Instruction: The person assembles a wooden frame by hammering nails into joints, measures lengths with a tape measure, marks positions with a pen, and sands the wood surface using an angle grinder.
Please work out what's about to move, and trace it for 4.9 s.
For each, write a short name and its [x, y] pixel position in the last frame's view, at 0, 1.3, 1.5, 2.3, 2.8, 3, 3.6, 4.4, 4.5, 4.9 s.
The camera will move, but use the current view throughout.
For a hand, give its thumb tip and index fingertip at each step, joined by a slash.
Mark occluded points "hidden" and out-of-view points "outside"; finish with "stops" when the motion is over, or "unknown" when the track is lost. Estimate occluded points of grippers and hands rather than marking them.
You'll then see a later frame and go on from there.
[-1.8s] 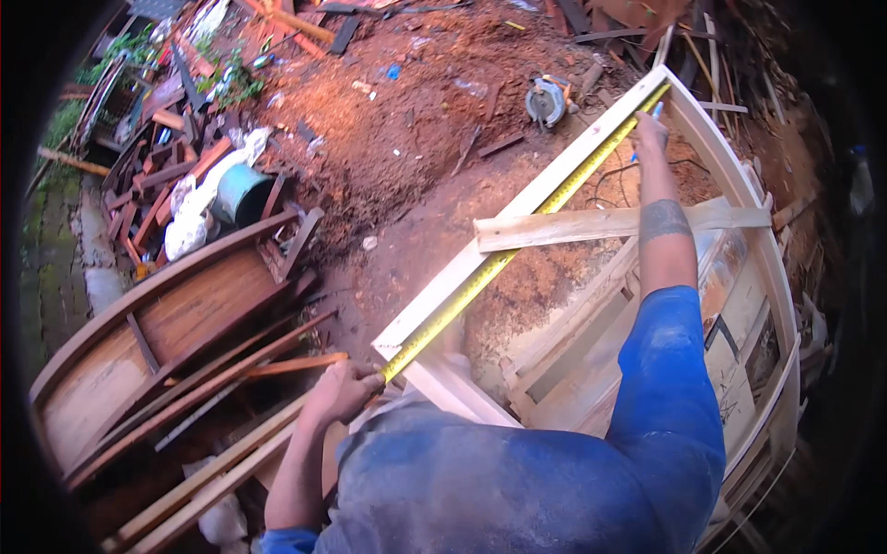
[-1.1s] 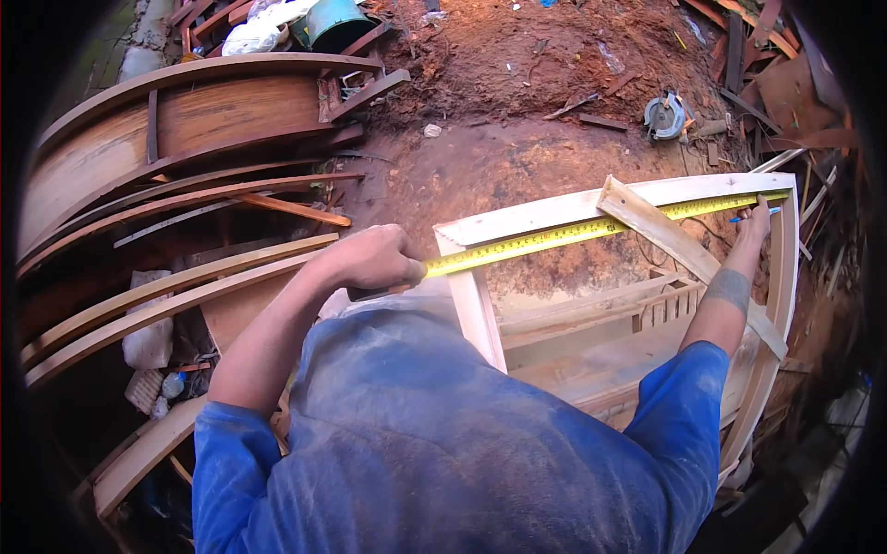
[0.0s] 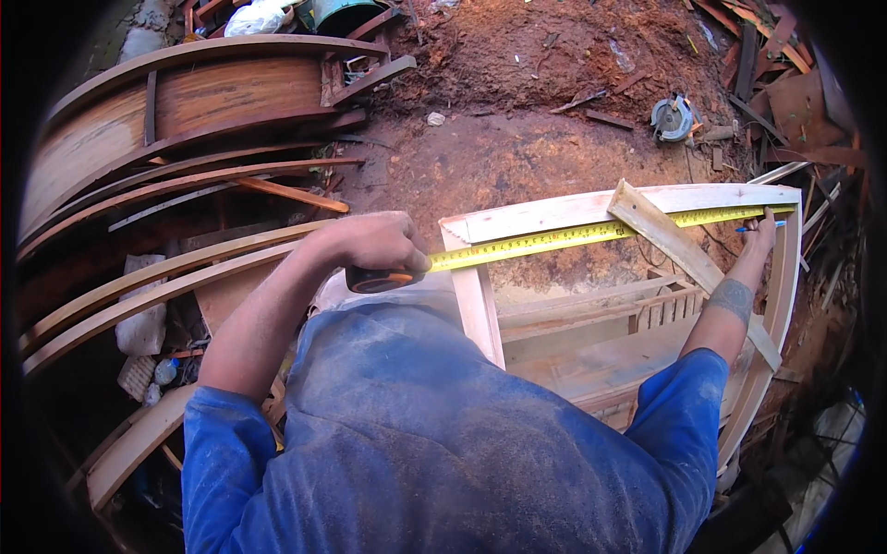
orange and black tape measure with yellow blade: [381, 278] [265, 387] [326, 455] [378, 529] [438, 545] [460, 550] [485, 548] [497, 550] stops
blue and white pen: [759, 227] [563, 545] [586, 544] [555, 542] [591, 532] [619, 520] [664, 485] [670, 489] stops
left hand: [423, 270]/[412, 272] [270, 391]/[269, 382] [324, 459]/[319, 455] [386, 533]/[382, 525] [443, 548]/[439, 540] [467, 553]/[461, 545] [493, 551]/[486, 544] [504, 552]/[495, 547] [502, 549]/[494, 544] [496, 551]/[489, 545]
right hand: [767, 204]/[762, 202] [578, 546]/[576, 541] [589, 541]/[585, 537] [563, 539]/[555, 532] [603, 529]/[595, 525] [644, 521]/[636, 514] [670, 479]/[665, 482] [677, 483]/[671, 485] stops

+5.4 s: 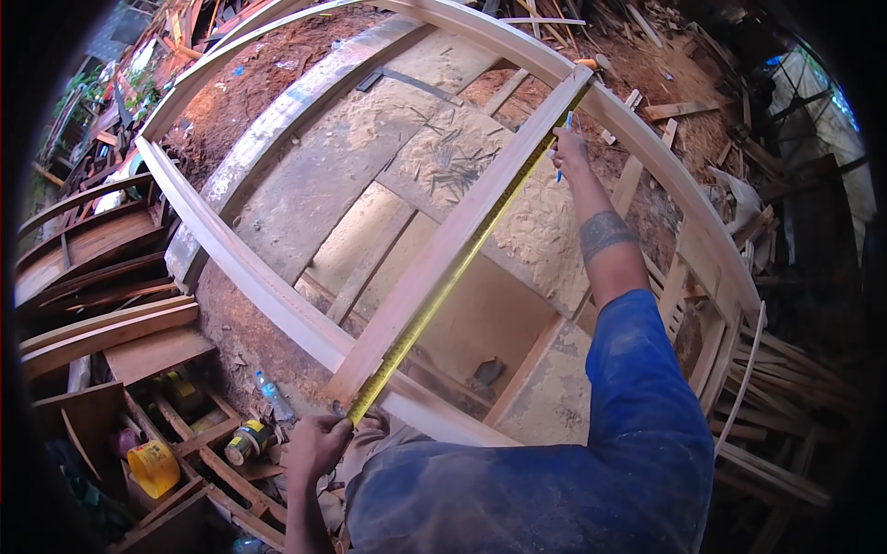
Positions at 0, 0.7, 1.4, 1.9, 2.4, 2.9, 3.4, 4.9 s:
orange and black tape measure with yellow blade: [341, 429] [343, 428] [346, 426] [346, 426] [346, 425] [344, 438] [352, 506] outside
blue and white pen: [564, 145] [436, 254] [391, 335] [391, 340] [393, 336] [433, 338] [551, 515] [711, 469]
left hand: [346, 424]/[342, 427] [342, 424]/[342, 429] [344, 423]/[344, 424] [345, 420]/[342, 422] [344, 422]/[344, 422] [345, 435]/[338, 447] [371, 491]/[367, 494] outside
right hand: [553, 127]/[556, 137] [423, 249]/[408, 257] [359, 355]/[381, 348] [361, 356]/[382, 348] [361, 354]/[382, 349] [390, 342]/[391, 349] [538, 510]/[524, 505] [713, 465]/[701, 467]

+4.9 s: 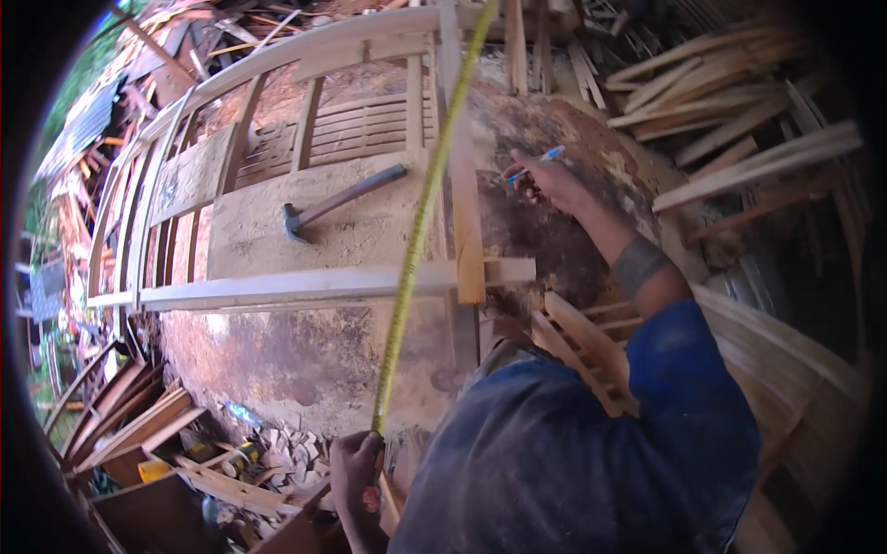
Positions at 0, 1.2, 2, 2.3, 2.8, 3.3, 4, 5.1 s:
orange and black tape measure with yellow blade: [374, 454] [491, 340] [492, 335] [492, 331] [494, 328] [493, 327] [493, 328] [400, 484]
blue and white pen: [535, 165] [469, 60] [482, 31] [472, 130] [476, 218] [481, 221] [481, 221] [534, 28]
left hand: [376, 436]/[382, 450] [493, 341]/[492, 354] [490, 325]/[491, 339] [489, 325]/[490, 341] [490, 324]/[490, 331] [491, 323]/[488, 328] [490, 324]/[487, 327] [424, 482]/[424, 478]
right hand: [517, 156]/[511, 178] [462, 51]/[464, 56] [462, 28]/[461, 39] [450, 153]/[442, 151] [469, 261]/[475, 242] [473, 257]/[476, 242] [468, 261]/[478, 235] [526, 20]/[516, 33]

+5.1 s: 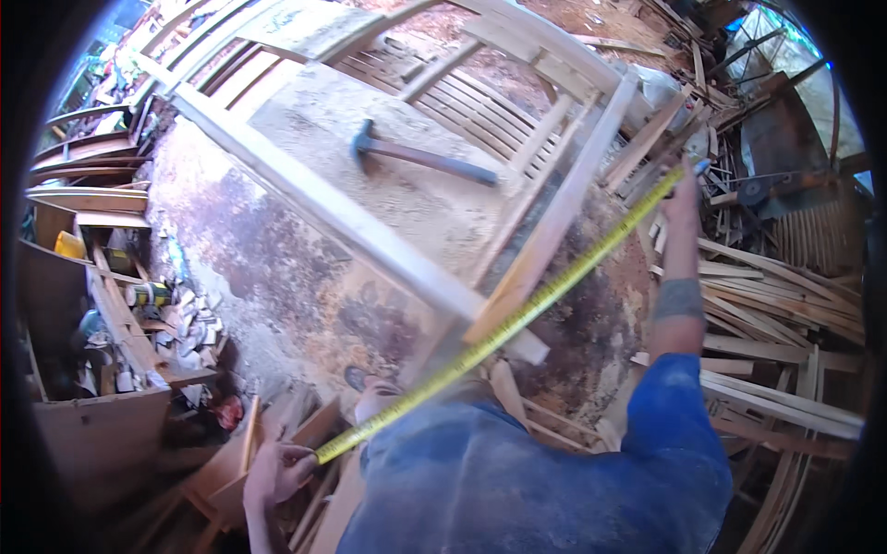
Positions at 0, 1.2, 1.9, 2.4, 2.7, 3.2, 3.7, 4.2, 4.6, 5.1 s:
orange and black tape measure with yellow blade: [298, 460] [304, 101] [300, 111] stops
blue and white pen: [693, 172] hidden [337, 113] stops
claw hammer with wooden handle: [420, 157] [420, 157] [420, 157] [420, 157] [420, 157] [420, 157] [420, 157] [420, 157] [410, 154] [403, 120]
small metal nail: hidden hidden hidden hidden [292, 13] [280, 31] [257, 73] [258, 86] [206, 84] [170, 85]
left hand: [312, 462]/[312, 457] [158, 171]/[173, 174] [277, 26]/[274, 28] [299, 24]/[301, 23] [289, 10]/[290, 14] [236, 22]/[242, 22] [238, 92]/[257, 88] [255, 85]/[254, 91] [207, 82]/[211, 85] [170, 84]/[173, 88]
right hand: [693, 161]/[677, 161] [292, 119]/[316, 94] [305, 114]/[327, 106] [268, 128]/[281, 128] [276, 126]/[286, 127] [262, 38]/[283, 32] [263, 62]/[267, 60] [263, 81]/[267, 84] [412, 142]/[413, 129] [393, 121]/[400, 118]

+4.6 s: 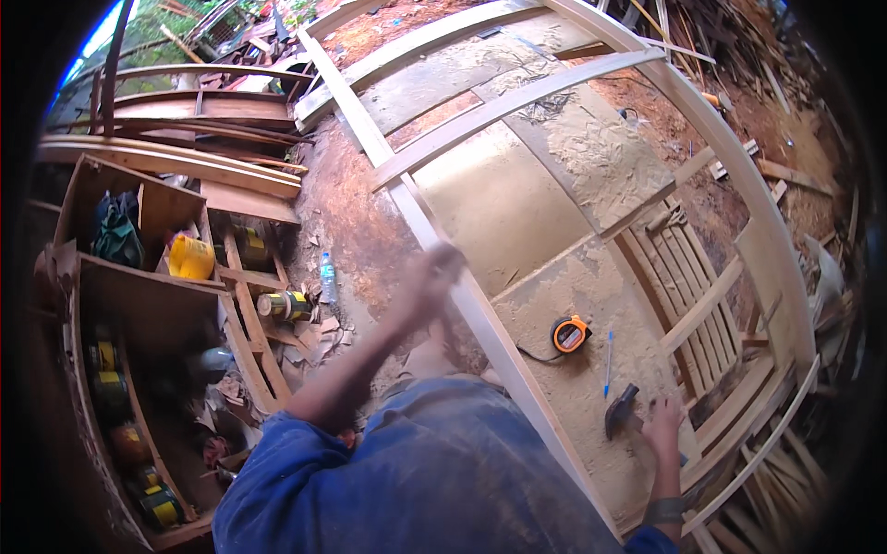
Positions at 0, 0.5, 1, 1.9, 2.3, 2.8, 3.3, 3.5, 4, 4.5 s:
claw hammer with wooden handle: [643, 418] [657, 399] [547, 331] [385, 146] [380, 139] [515, 229] [472, 203] [363, 53] [383, 37] [454, 49]
small metal nail: [463, 277] [367, 178] [384, 171] [384, 169] [386, 170] hidden hidden hidden hidden hidden
left hand: [460, 263]/[464, 266] [369, 180]/[371, 182] [382, 173]/[384, 171] [380, 176]/[387, 168] [382, 179]/[388, 168] [359, 172]/[361, 169] [370, 174]/[380, 174] [369, 178]/[379, 177] [369, 178]/[380, 176] [365, 182]/[379, 184]
right hand: [651, 412]/[658, 398] [651, 407]/[657, 400] [534, 306]/[528, 317] [415, 182]/[431, 179] [405, 176]/[425, 175] [509, 235]/[516, 245] [478, 210]/[488, 208] [383, 126]/[405, 120] [383, 135]/[403, 121] [410, 130]/[427, 129]

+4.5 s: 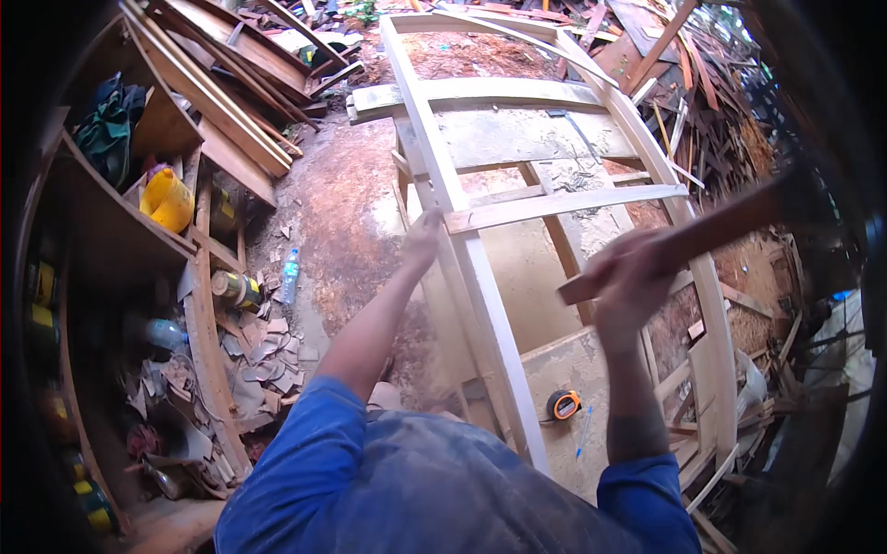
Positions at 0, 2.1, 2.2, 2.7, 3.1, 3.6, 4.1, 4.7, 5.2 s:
claw hammer with wooden handle: [700, 233] outside outside outside outside outside outside outside outside
left hand: [431, 213]/[435, 218] outside outside outside outside outside stops
right hand: [610, 240]/[609, 239] outside outside outside outside outside outside outside outside

